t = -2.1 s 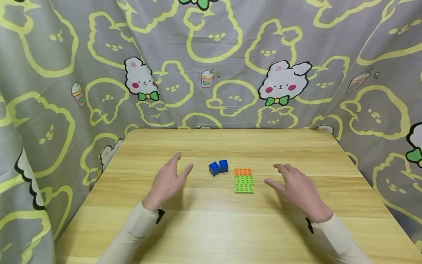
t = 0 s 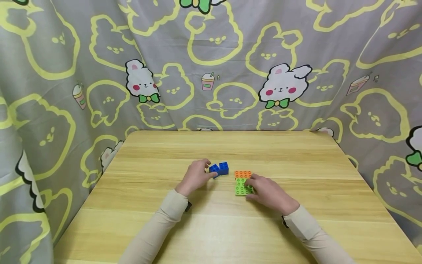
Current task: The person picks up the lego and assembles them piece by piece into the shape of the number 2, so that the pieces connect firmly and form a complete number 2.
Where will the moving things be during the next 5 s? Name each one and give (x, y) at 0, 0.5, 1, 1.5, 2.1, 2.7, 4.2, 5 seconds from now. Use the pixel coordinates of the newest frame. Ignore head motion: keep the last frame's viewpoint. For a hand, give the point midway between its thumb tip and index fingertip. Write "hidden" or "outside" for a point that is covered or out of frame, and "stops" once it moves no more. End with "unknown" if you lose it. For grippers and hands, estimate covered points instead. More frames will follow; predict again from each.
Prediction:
blue square lego brick: (214, 170) (215, 171) (213, 171) (211, 175) (216, 179) (224, 185) (230, 192) (230, 192)
green flat lego plate: (243, 191) (242, 192) (240, 192) (239, 192) (238, 193) (236, 194) (236, 196) (234, 200)
left hand: (215, 170) (215, 171) (212, 171) (211, 175) (215, 179) (223, 185) (230, 192) (231, 193)
right hand: (246, 194) (245, 195) (244, 195) (243, 195) (242, 196) (240, 196) (237, 197) (231, 192)

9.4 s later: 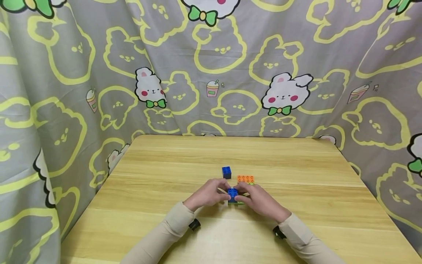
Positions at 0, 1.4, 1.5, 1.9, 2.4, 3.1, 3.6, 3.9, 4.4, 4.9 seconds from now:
right hand: (233, 196) (234, 197) (234, 196) (233, 197) (235, 192) (251, 183) (251, 188) stops

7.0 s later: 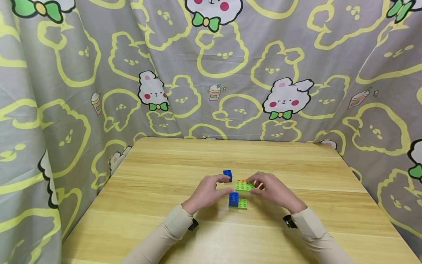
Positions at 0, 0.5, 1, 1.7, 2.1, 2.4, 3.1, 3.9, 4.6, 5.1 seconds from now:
green flat lego plate: (245, 186) (243, 187) (241, 189) (239, 193) stops
left hand: (232, 185) (234, 187) (235, 189) (236, 196) (235, 196) stops
right hand: (249, 189) (247, 189) (245, 192) (243, 195) (243, 196) (242, 197) (238, 197) stops

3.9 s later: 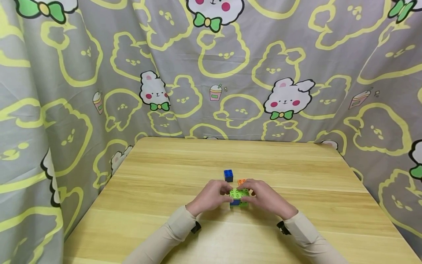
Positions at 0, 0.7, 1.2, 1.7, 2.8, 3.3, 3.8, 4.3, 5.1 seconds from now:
right hand: (239, 196) (239, 197) (239, 197) (239, 197) (238, 197) (238, 197) (238, 197) (238, 195) (238, 167)

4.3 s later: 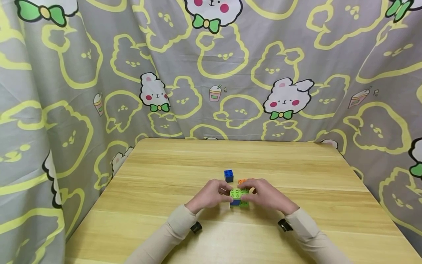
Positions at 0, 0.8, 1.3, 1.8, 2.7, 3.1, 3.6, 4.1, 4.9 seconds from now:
blue square lego brick: (229, 176) (229, 176) (229, 176) (229, 176) (229, 175) (232, 173) (237, 171) (242, 174) (244, 182)
right hand: (239, 195) (238, 167) (235, 169) (231, 174) (231, 174) (234, 171) (238, 170) (243, 172) (246, 181)

